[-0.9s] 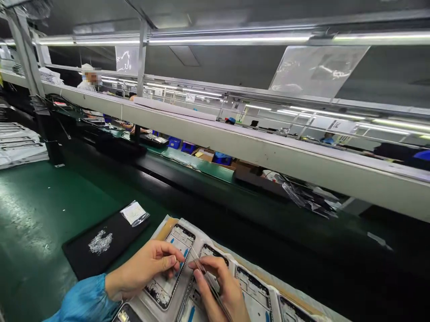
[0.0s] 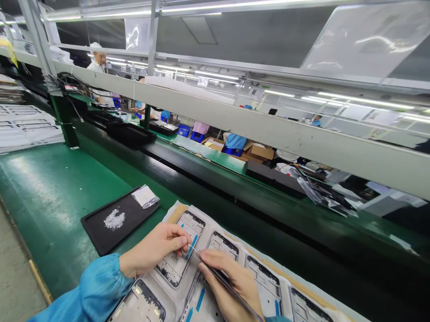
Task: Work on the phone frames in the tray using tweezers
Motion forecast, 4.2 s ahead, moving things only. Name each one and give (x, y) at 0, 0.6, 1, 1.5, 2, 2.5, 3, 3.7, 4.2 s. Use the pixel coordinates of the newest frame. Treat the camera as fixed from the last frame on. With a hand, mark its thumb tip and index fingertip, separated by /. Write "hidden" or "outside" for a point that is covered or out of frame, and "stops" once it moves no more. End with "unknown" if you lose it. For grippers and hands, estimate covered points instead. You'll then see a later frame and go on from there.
metal tweezers: (225, 283) (224, 286) (224, 285) (254, 269) (262, 299) (264, 308) (262, 307) (261, 308) (261, 304)
left hand: (193, 240)/(189, 245) (193, 242)/(189, 246) (194, 243)/(190, 247) (195, 241)/(196, 237) (210, 291)/(218, 270) (211, 290)/(218, 281) (206, 283)/(216, 289) (203, 286)/(213, 288) (203, 283)/(217, 287)
right hand: (202, 266)/(198, 263) (203, 269)/(200, 267) (203, 268)/(198, 266) (221, 249)/(220, 251) (231, 282)/(232, 292) (228, 283)/(234, 302) (228, 283)/(233, 303) (230, 286)/(235, 304) (229, 284)/(232, 300)

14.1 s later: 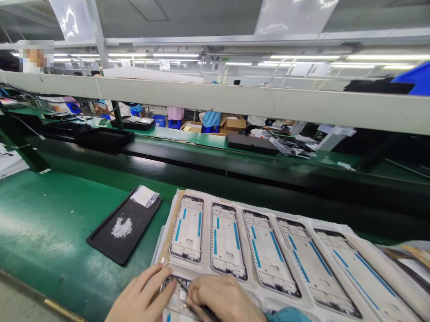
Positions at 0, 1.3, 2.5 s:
metal tweezers: (200, 305) (217, 305) (252, 242)
left hand: (153, 292)/(175, 283) (149, 299)/(176, 281) (121, 213)/(127, 215)
right hand: (189, 300)/(195, 317) (193, 292)/(197, 305) (242, 239)/(238, 242)

